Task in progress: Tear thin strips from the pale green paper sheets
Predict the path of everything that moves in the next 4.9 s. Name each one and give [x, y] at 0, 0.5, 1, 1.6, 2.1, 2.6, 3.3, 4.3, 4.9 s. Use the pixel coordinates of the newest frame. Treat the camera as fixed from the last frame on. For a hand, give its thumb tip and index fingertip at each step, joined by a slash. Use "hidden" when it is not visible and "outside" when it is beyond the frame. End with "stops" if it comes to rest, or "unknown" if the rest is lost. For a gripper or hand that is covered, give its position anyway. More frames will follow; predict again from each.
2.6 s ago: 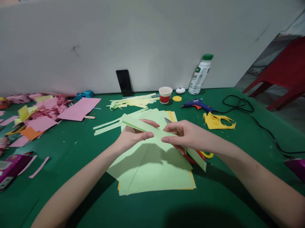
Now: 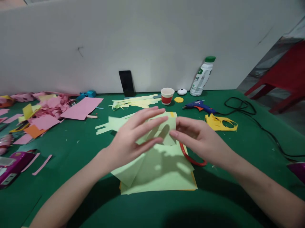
wide pale green paper strip: [153, 132] [155, 140] [162, 145] [160, 136] [166, 128] [168, 139] [176, 140] [234, 159] [175, 134]
left hand: [155, 135]/[168, 119] [170, 149]/[172, 127] [166, 150]/[166, 142] [158, 139]/[158, 149] [153, 136]/[146, 149] [160, 141]/[154, 152] [149, 130]/[148, 140] [162, 144]/[165, 148] [148, 124]/[150, 126]
right hand: [169, 130]/[178, 138] [166, 141]/[171, 151] [170, 142]/[166, 147] [191, 116]/[195, 121] [223, 92]/[223, 95] [190, 117]/[183, 108] [181, 136]/[186, 145] [172, 142]/[173, 152] [183, 136]/[185, 144]

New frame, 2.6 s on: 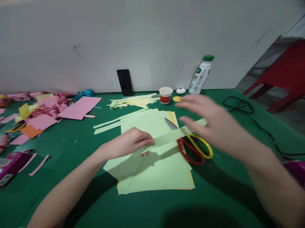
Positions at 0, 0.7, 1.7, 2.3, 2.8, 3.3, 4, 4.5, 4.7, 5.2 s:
wide pale green paper strip: [164, 139] [172, 140] [229, 159] [171, 134] [222, 150] [172, 137] [227, 155] [171, 134] [182, 139] [162, 140]
left hand: [156, 141]/[151, 152] [146, 130]/[144, 140] [158, 144]/[162, 148] [145, 124]/[146, 126] [161, 145]/[163, 148] [142, 121]/[143, 123] [160, 144]/[162, 147] [144, 126]/[144, 128] [147, 123]/[150, 125] [158, 138]/[158, 145]
right hand: [186, 117]/[180, 107] [178, 136]/[182, 145] [168, 142]/[170, 152] [180, 136]/[181, 145] [168, 143]/[170, 152] [179, 135]/[181, 144] [165, 142]/[169, 152] [176, 133]/[178, 141] [170, 133]/[170, 141] [162, 138]/[160, 141]

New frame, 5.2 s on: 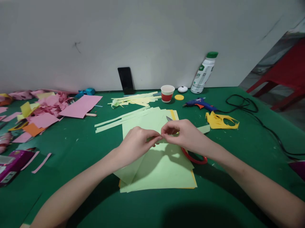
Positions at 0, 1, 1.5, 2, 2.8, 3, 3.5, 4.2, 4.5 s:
wide pale green paper strip: [164, 139] [163, 136] [159, 135] [151, 132] [161, 142] [156, 133] [151, 133] [164, 141] [164, 141]
left hand: [160, 137]/[160, 144] [160, 140]/[159, 133] [154, 134]/[152, 144] [149, 131]/[147, 141] [160, 143]/[156, 150] [154, 134]/[152, 140] [150, 132]/[149, 140] [161, 141]/[166, 144] [159, 140]/[164, 142]
right hand: [164, 136]/[163, 139] [168, 138]/[169, 143] [181, 131]/[184, 135] [204, 110]/[206, 117] [167, 140]/[169, 143] [179, 125]/[181, 129] [199, 105]/[201, 109] [167, 140]/[173, 151] [168, 140]/[176, 152]

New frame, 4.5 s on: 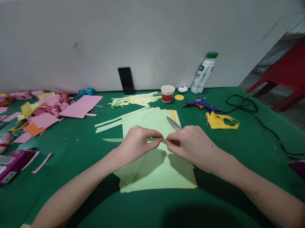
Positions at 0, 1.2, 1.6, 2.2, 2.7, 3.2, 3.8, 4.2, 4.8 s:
wide pale green paper strip: [164, 141] hidden [159, 131] [155, 131] [148, 126] [135, 122] [135, 122] [133, 120] [142, 116]
scissors with red and yellow handles: [179, 129] [179, 129] [179, 129] [184, 133] [187, 127] [166, 155] [160, 160] [160, 158] [170, 157]
left hand: [159, 140]/[164, 142] [136, 118]/[136, 120] [172, 149]/[159, 162] [166, 147]/[166, 144] [155, 129]/[156, 139] [133, 110]/[138, 122] [134, 108]/[138, 120] [138, 112]/[143, 124] [143, 113]/[151, 121]

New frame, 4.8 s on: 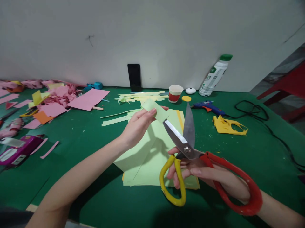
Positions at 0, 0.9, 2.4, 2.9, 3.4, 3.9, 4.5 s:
wide pale green paper strip: [156, 110] [161, 121] [160, 119] [158, 117] [141, 96] [145, 112] [156, 127]
scissors with red and yellow handles: [188, 151] [206, 160] hidden [196, 159] [193, 140] [192, 132] [196, 140]
left hand: [158, 107]/[165, 115] [173, 138]/[173, 152] [172, 134]/[173, 131] [170, 132]/[169, 130] [146, 96]/[145, 97] [164, 114]/[161, 111] [180, 135]/[167, 127]
right hand: [187, 170]/[168, 153] [220, 179]/[179, 168] unknown

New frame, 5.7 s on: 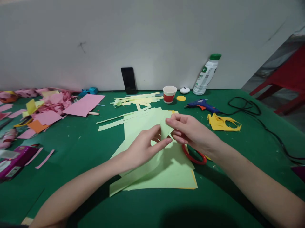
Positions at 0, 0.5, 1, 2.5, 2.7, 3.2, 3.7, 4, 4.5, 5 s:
wide pale green paper strip: [148, 165] [149, 166] [155, 164] [163, 166] [163, 166] [163, 166] [167, 167] [168, 166] [164, 161] [164, 158]
left hand: [174, 140]/[165, 143] [164, 131]/[173, 135] [166, 129]/[170, 127] [157, 123]/[151, 140] [157, 126]/[155, 145] [155, 128]/[150, 149] [159, 131]/[152, 151] [158, 133]/[153, 153] [154, 128]/[156, 141] [156, 130]/[152, 144]
right hand: [162, 121]/[175, 128] [168, 116]/[176, 123] [164, 119]/[170, 125] [163, 119]/[174, 129] [163, 124]/[175, 138] [165, 123]/[173, 139] unknown

